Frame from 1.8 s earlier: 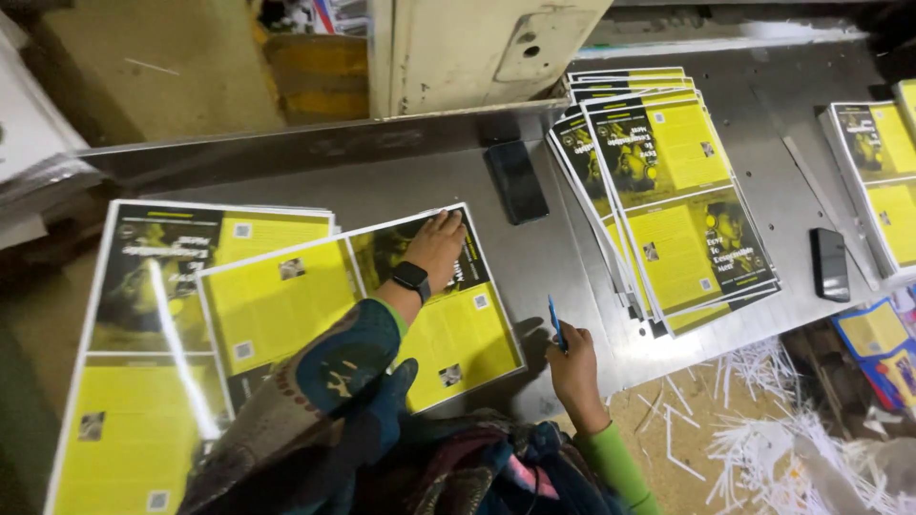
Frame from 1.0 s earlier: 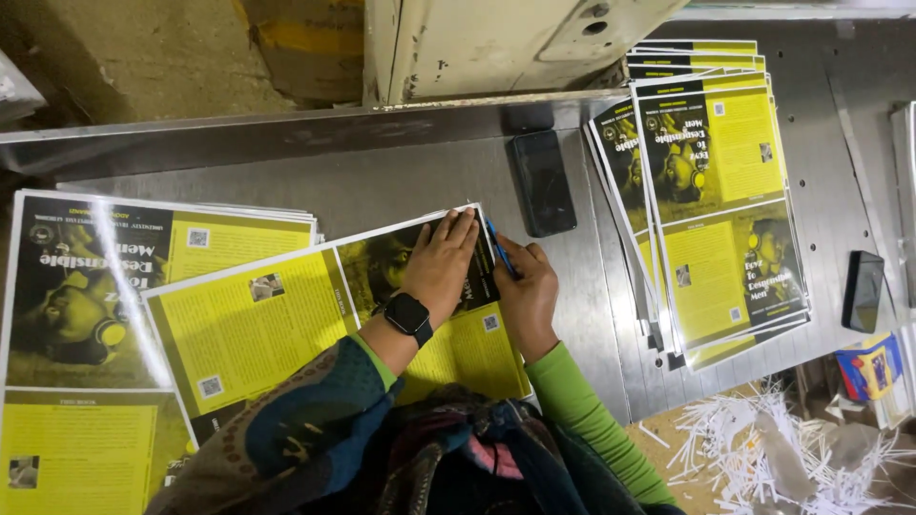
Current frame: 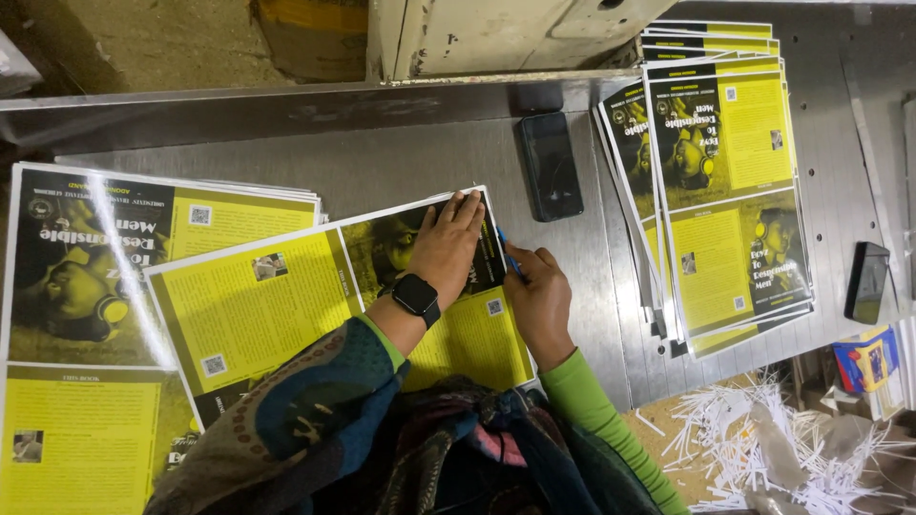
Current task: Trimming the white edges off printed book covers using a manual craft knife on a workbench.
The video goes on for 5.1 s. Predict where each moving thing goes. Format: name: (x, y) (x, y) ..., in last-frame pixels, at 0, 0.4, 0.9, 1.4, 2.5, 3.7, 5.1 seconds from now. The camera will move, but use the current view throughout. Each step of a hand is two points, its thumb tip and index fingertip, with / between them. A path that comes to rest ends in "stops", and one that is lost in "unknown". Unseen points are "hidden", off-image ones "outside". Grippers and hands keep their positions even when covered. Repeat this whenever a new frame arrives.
blue craft knife: (508, 255) (517, 281) (527, 316) (536, 348) (545, 404) (538, 296) (582, 405)
yellow and black book cover sheet with white back: (346, 315) (343, 314) (344, 321) (340, 322) (341, 315) (353, 357) (377, 358)
left hand: (471, 242)/(483, 206) (469, 261)/(483, 207) (497, 304)/(485, 208) (500, 308)/(484, 209) (501, 314)/(483, 207) (456, 264)/(442, 245) (447, 247)/(429, 238)
right hand: (510, 273)/(505, 249) (520, 302)/(517, 276) (530, 338)/(526, 312) (539, 364)/(532, 341) (547, 429)/(549, 409) (518, 311)/(527, 298) (551, 422)/(555, 420)

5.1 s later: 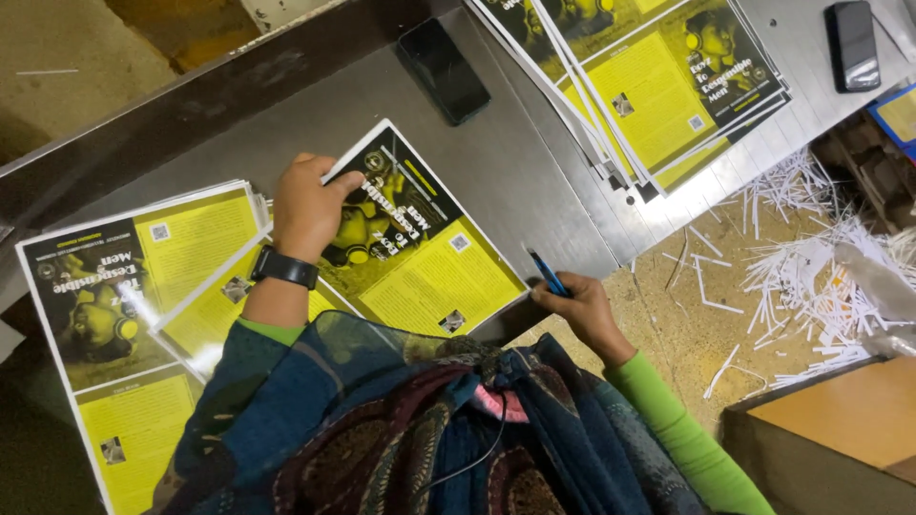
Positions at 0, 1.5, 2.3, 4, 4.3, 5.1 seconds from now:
blue craft knife: (547, 272) (562, 277) (588, 266) (650, 237) (646, 226) (490, 197)
yellow and black book cover sheet with white back: (341, 293) (380, 300) (385, 300) (263, 137) (316, 228) (336, 267)
left hand: (358, 175)/(343, 175) (413, 188)/(395, 189) (420, 191)/(406, 195) outside (263, 378)/(282, 369) (352, 178)/(328, 136)
right hand: (523, 297)/(528, 294) (532, 289)/(542, 270) (553, 277)/(557, 265) (612, 250)/(609, 232) (621, 238)/(613, 241) (496, 225)/(500, 203)

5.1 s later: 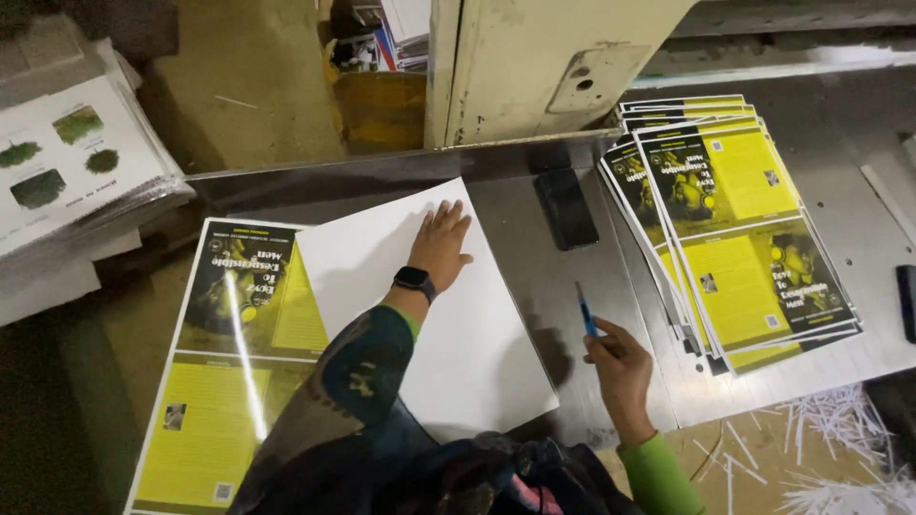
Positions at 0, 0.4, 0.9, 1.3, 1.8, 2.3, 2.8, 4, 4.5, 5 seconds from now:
blue craft knife: (587, 316) (517, 263) (478, 228) (477, 228) (479, 236) (490, 262) (506, 302) (551, 410) (565, 450) (607, 448)
yellow and black book cover sheet with white back: (426, 326) (416, 330) (413, 322) (410, 318) (412, 318) (411, 321) (411, 325) (399, 325) stops
left hand: (471, 260)/(467, 223) (465, 267)/(461, 226) (448, 261)/(458, 210) (445, 257)/(457, 207) (444, 255)/(457, 207) (455, 272)/(457, 210) (473, 283)/(456, 211) (479, 284)/(460, 206) (477, 283)/(460, 206) (454, 256)/(425, 196)
right hand: (586, 341)/(594, 324) (522, 289)/(524, 263) (480, 242)/(475, 221) (479, 242)/(474, 221) (482, 251)/(476, 232) (496, 279)/(488, 260) (515, 322)/(506, 303) (557, 439)/(557, 417) (572, 490)/(570, 461) (607, 479)/(608, 463)

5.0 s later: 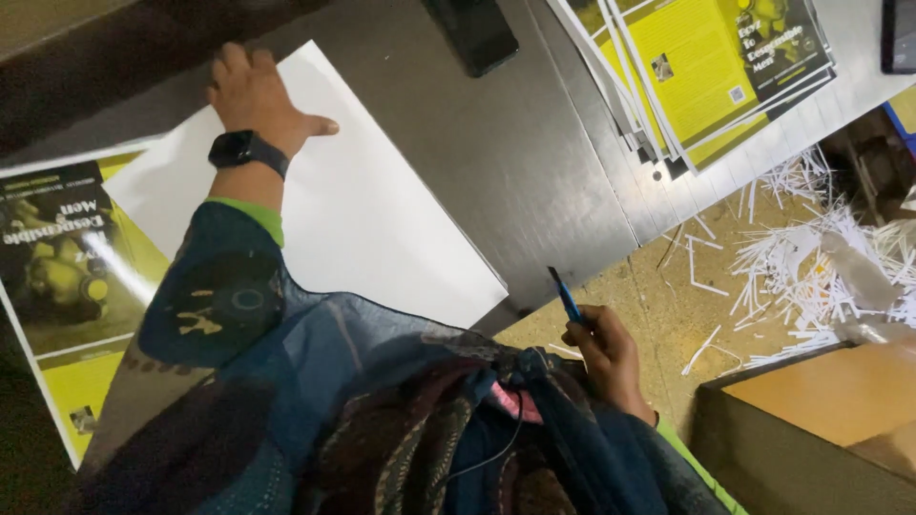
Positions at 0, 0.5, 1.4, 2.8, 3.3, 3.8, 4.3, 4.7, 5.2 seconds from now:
blue craft knife: (567, 299) (531, 267) (513, 162) (860, 280) (820, 335) (777, 287) (665, 212) (573, 182) (586, 239)
yellow and black book cover sheet with white back: (308, 240) (317, 224) (356, 227) (343, 235) outside (321, 235) (323, 237) (320, 226) (324, 234)
left hand: (337, 133)/(261, 56) (292, 67)/(260, 57) (319, 46)/(292, 24) (339, 37)/outside (359, 78)/(178, 26) (470, 235)/(481, 224) (421, 184)/(413, 112) (349, 156)/(310, 87) (327, 144)/(316, 122)
right hand: (571, 329)/(571, 313) (514, 291)/(519, 275) (489, 189)/(496, 178) (850, 309)/(847, 295) (769, 343)/(780, 340) (753, 304)/(753, 294) (659, 240)/(661, 228) (570, 213)/(578, 200) (575, 256)/(581, 244)

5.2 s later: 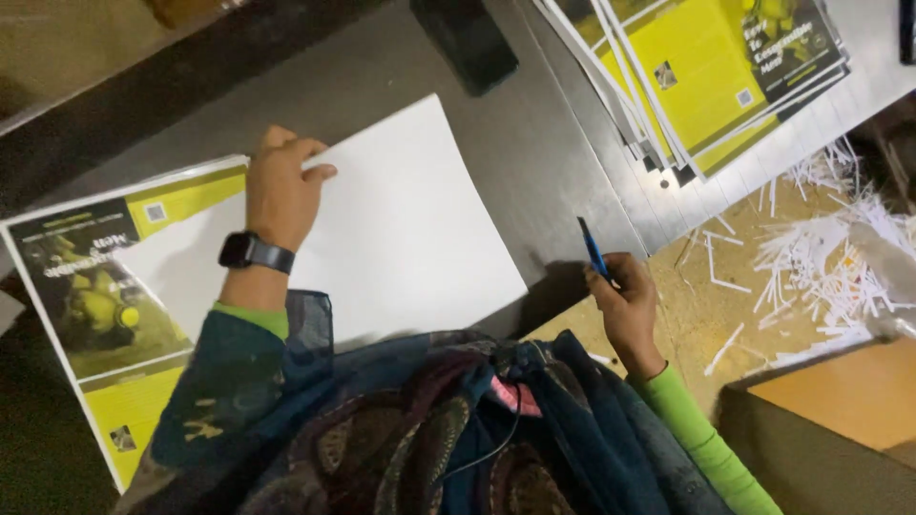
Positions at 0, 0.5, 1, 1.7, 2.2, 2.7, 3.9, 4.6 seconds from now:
blue craft knife: (594, 253) (591, 206) (629, 217) (474, 154) (381, 130) (363, 122) (372, 125) (396, 133)
yellow and black book cover sheet with white back: (336, 257) (378, 305) (424, 260) (399, 274) (393, 265) stops
left hand: (336, 172)/(325, 151) (352, 209)/(339, 169) (243, 280)/(239, 258) (337, 203)/(328, 155) (385, 222)/(352, 144) (379, 225)/(333, 134) (372, 219)/(334, 132) (380, 223)/(334, 131)
right hand: (583, 270)/(589, 258) (545, 227)/(561, 223) (585, 235)/(598, 236) (495, 176)/(488, 153) (394, 142)/(376, 127) (375, 130)/(352, 115) (387, 134)/(365, 123) (411, 142)/(391, 133)

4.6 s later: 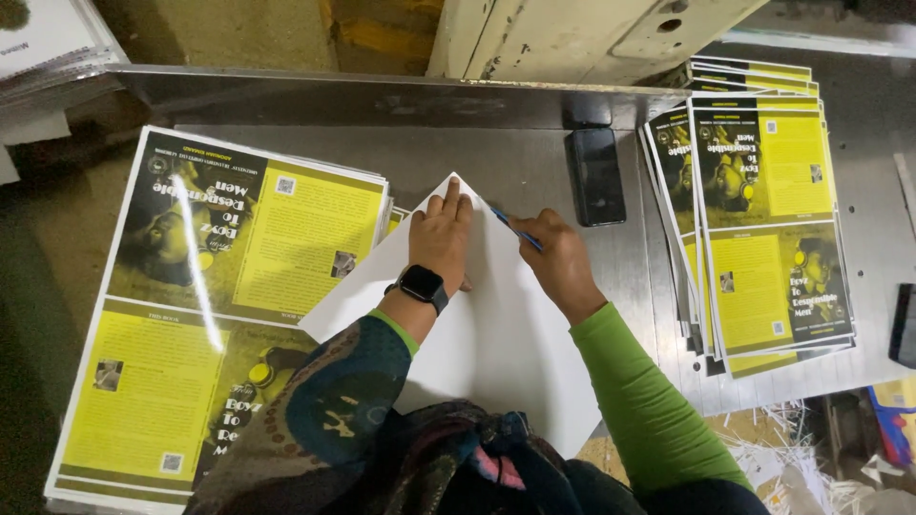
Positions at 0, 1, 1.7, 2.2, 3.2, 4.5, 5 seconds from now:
blue craft knife: (515, 227) (578, 263) (564, 192) (626, 287) (710, 331) (859, 393) (746, 378)
yellow and black book cover sheet with white back: (454, 329) (461, 333) (495, 361) (504, 352) (565, 444) (568, 479) (585, 498)
left hand: (459, 291)/(466, 200) (461, 252)/(442, 189) (501, 224)/(491, 226) (487, 217)/(480, 223) (613, 312)/(597, 315) (623, 355)/(607, 354) (665, 390)/(640, 390)
right hand: (523, 240)/(511, 226) (579, 280)/(574, 256) (518, 212)/(529, 202) (591, 301)/(596, 292) (669, 340)/(674, 331) (770, 385)/(770, 380) (711, 374)/(715, 365)

